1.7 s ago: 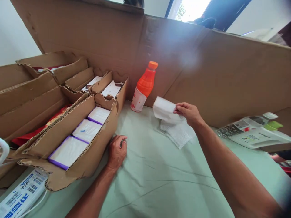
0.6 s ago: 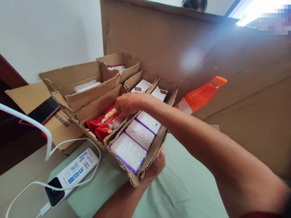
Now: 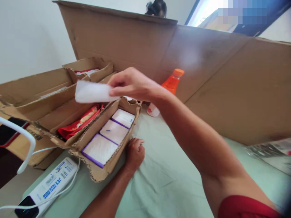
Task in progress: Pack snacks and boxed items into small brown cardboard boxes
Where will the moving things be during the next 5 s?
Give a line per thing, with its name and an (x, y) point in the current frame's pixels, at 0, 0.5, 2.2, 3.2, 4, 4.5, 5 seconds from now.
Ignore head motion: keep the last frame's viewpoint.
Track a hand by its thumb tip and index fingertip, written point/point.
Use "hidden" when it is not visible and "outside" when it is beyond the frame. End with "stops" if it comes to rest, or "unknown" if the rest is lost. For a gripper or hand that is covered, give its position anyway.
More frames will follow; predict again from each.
folded bubble wrap piece: (95, 92) (189, 128) stops
long bubble wrap sheet: (53, 93) (53, 93) (53, 93) (53, 93) (51, 98) (203, 94) (204, 127)
right hand: (111, 97)/(111, 97) (203, 110)/(206, 113) (187, 103)/(188, 102) (66, 81)/(59, 77) (63, 95)/(58, 94) (204, 101)/(204, 101) (206, 134)/(205, 131)

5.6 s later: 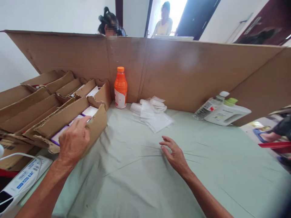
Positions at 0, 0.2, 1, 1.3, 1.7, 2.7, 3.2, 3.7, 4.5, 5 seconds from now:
cardboard box with purple-and-white packs: (73, 126) (101, 131) (146, 140) (144, 131) stops
long bubble wrap sheet: (157, 103) (157, 103) (157, 103) (157, 103) (158, 99) (163, 192) outside (188, 199) (148, 179) (148, 183)
left hand: (82, 128)/(89, 117) (107, 138)/(117, 129) (131, 153)/(124, 145) (133, 142)/(125, 133) (130, 143)/(124, 138) (146, 208)/(147, 184) (147, 208)/(146, 184) outside (129, 196)/(133, 184) (120, 194)/(124, 184)
right hand: (163, 147)/(159, 145) (168, 156)/(163, 153) (172, 158)/(164, 153) (173, 131)/(167, 130) (161, 102)/(161, 100) (181, 211)/(175, 196) (167, 186)/(167, 178) (209, 176)/(214, 177) (145, 196)/(139, 182) (184, 185)/(185, 184)

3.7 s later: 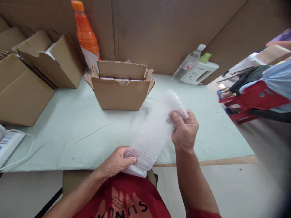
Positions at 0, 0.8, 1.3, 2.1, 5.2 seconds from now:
long bubble wrap sheet: (155, 133) (128, 130) (127, 133) (108, 137) (120, 70)
left hand: (137, 157)/(137, 156) (112, 144)/(115, 135) (102, 143)/(105, 135) (93, 136)/(89, 125) (91, 60)/(96, 61)
right hand: (171, 113)/(175, 114) (125, 141)/(120, 133) (156, 129)/(157, 128) (118, 137)/(116, 134) (163, 66)/(157, 74)

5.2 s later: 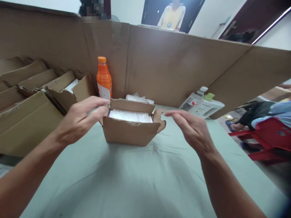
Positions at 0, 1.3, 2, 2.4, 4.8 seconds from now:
cardboard box with purple-and-white packs: (131, 124) (175, 146) (247, 130) hidden hidden
long bubble wrap sheet: (130, 116) (172, 137) hidden hidden hidden
left hand: (105, 108)/(109, 106) (143, 147)/(135, 129) (134, 178)/(142, 170) (141, 201)/(143, 192) outside
right hand: (172, 114)/(165, 117) (182, 166)/(197, 144) (241, 139)/(284, 144) unknown

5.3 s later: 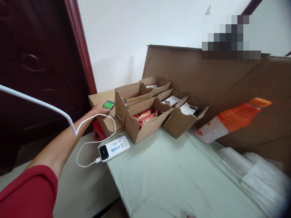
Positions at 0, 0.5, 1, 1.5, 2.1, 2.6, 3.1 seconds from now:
cardboard box with white carton: (185, 116) (185, 116) (185, 116) (185, 116) (192, 127) outside (219, 193)
left hand: (109, 112)/(105, 104) (101, 171)/(103, 170) (198, 209)/(202, 196) (185, 175)/(189, 175) (167, 150)/(165, 143) (180, 160)/(179, 158) unknown

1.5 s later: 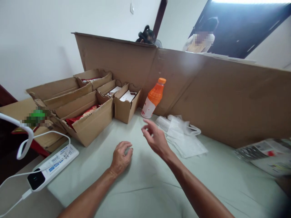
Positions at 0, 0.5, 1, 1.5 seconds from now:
cardboard box with white carton: (127, 103) (131, 108) (179, 170) (155, 149)
left hand: (130, 148)/(133, 146) (115, 134)/(114, 129) (121, 139)/(125, 137) unknown
right hand: (144, 129)/(141, 120) (140, 115)/(139, 118) (218, 202)/(213, 187) (185, 194)/(184, 170)

